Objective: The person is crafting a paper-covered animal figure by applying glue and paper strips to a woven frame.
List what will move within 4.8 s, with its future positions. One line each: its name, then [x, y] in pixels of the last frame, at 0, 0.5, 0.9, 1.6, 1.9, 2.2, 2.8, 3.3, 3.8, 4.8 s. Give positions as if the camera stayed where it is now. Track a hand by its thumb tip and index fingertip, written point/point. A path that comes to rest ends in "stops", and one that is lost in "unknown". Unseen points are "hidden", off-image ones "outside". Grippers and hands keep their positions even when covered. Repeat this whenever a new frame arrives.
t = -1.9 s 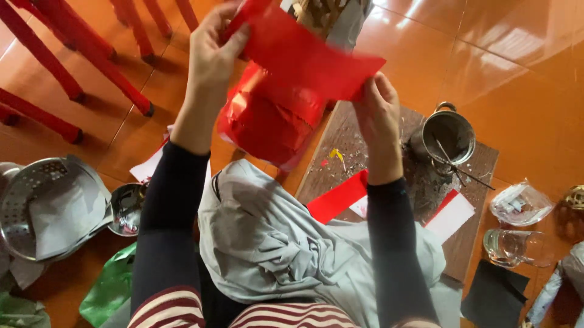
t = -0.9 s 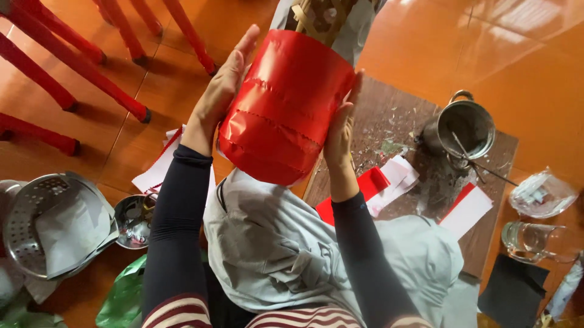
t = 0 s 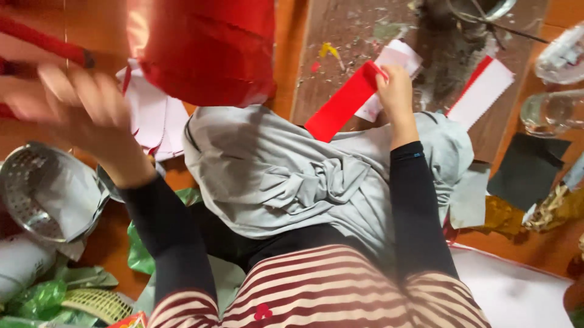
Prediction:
red paper strip with white back: hidden hidden hidden [350, 69] [347, 75] [345, 73] [336, 72] [329, 77] stops
stack of red and white paper strips: [345, 102] [349, 99] [358, 100] [350, 69] [350, 77] [352, 75] [343, 78] [337, 79] stops
thin wooden glue brush: [486, 23] [486, 23] [486, 23] [486, 23] [486, 23] [477, 1] outside [339, 59] [333, 140] [353, 55]
left hand: [38, 109]/[100, 104] [330, 124]/[340, 123] [330, 106]/[336, 110] [325, 101]/[329, 89] [324, 102]/[325, 90] [325, 98]/[325, 90] [324, 98]/[322, 96] [323, 107]/[328, 106] [319, 109]/[324, 109] [307, 115]/[315, 103]
right hand: [373, 71]/[377, 61] [374, 80]/[385, 69] [384, 75]/[387, 73] [363, 102]/[354, 94] [526, 24]/[543, 6] [490, 39]/[493, 28] [441, 50]/[429, 50] [358, 94]/[353, 71] [354, 171]/[349, 158] [356, 93]/[356, 70]

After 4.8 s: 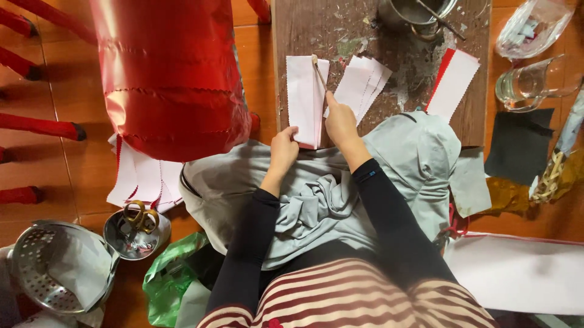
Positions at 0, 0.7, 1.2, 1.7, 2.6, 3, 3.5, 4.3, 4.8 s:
red paper strip with white back: [301, 98] [290, 100] [297, 106] outside outside outside hidden hidden outside
red paper strip with white back: hidden hidden hidden [285, 84] [285, 84] [285, 84] [285, 84] [285, 84] [311, 65]
stack of red and white paper strips: [308, 101] [293, 115] [293, 115] [293, 115] [293, 115] [293, 115] [293, 115] [293, 115] [309, 76]
thin wooden glue brush: [321, 77] [399, 29] [410, 5] [410, 5] [410, 5] [410, 5] [410, 5] [410, 5] outside
left hand: [291, 140]/[296, 127] [283, 141]/[287, 131] [271, 126]/[268, 114] outside outside outside [113, 67]/[115, 63] [299, 109]/[281, 94] [298, 106]/[286, 92]
right hand: [332, 111]/[328, 90] [398, 54]/[386, 44] [312, 98]/[309, 89] outside outside outside [274, 48]/[270, 24] [348, 65]/[354, 65] [426, 10]/outside

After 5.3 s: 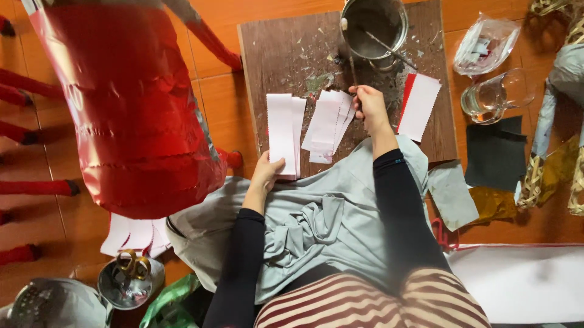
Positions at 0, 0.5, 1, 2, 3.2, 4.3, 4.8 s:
woven animal figure with red and grey paper: [132, 91] [132, 91] [132, 91] [132, 91] [132, 91] [132, 91] [135, 122]
red paper strip with white back: [281, 134] [275, 140] [274, 138] [271, 140] [182, 276] [46, 116] [54, 124]
stack of red and white paper strips: [287, 136] [284, 139] [282, 134] [282, 138] [204, 211] stops
thin wooden glue brush: [352, 64] [281, 132] [278, 179] [274, 123] [309, 112] stops
left hand: [284, 158]/[280, 149] [281, 160]/[280, 152] [279, 159]/[284, 158] [277, 163]/[283, 161] [227, 201]/[222, 194] [26, 58]/[55, 72] [23, 59]/[89, 52]
right hand: [359, 87]/[350, 88] [314, 150]/[303, 138] [318, 195]/[308, 186] [299, 147]/[291, 131] [266, 181]/[253, 167] [175, 57]/[161, 60] [165, 62]/[145, 47]

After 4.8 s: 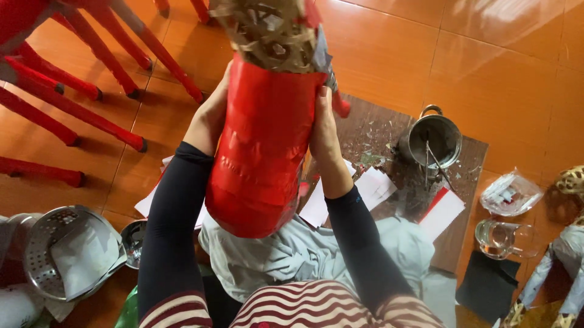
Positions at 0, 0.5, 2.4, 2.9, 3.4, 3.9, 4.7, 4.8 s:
woven animal figure with red and grey paper: [266, 118] [263, 143] [238, 52] [269, 80] [254, 94] [257, 79] [259, 88] [258, 87]
red paper strip with white back: [276, 94] [260, 125] hidden hidden hidden hidden hidden hidden
left hand: [245, 52]/[275, 65] [234, 68]/[264, 69] [226, 121]/[216, 106] [242, 140]/[231, 121] [233, 135]/[221, 119] [240, 125]/[216, 98] [240, 112]/[218, 79] [240, 113]/[219, 79]
right hand: [327, 91]/[313, 77] [316, 130]/[313, 104] unknown

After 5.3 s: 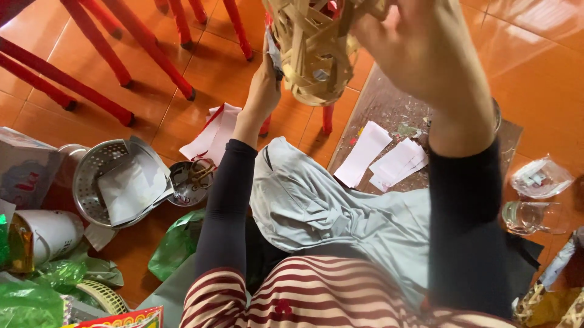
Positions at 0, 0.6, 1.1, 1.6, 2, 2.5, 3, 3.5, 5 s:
woven animal figure with red and grey paper: [310, 41] [314, 52] [338, 56] [340, 36] [375, 20] [433, 47] [432, 54] [425, 64] [339, 48]
left hand: [277, 77]/[265, 36] [276, 77]/[263, 38] [292, 86]/[255, 42] [280, 98]/[273, 65] [265, 77]/[234, 40] [258, 98]/[254, 62] [274, 96]/[259, 50] [257, 94]/[265, 75] [271, 85]/[266, 65]
right hand: [372, 21]/outside [324, 86]/[334, 74] [362, 79]/[361, 78] [363, 75]/[353, 69] [392, 90]/[390, 67] [495, 132]/[488, 119] [517, 136]/[498, 126] [503, 152]/[491, 145] [327, 80]/[322, 72]

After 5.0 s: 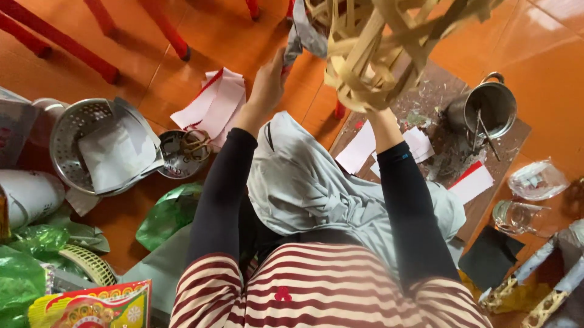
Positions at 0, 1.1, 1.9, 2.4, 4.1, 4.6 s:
woven animal figure with red and grey paper: [365, 36] [341, 49] outside [433, 55] [447, 60] [440, 67]
left hand: [286, 69]/[284, 47] [294, 67]/[288, 33] [280, 66]/[266, 24] [232, 74]/[223, 57] [277, 74]/[283, 78] [278, 79]/[287, 68]

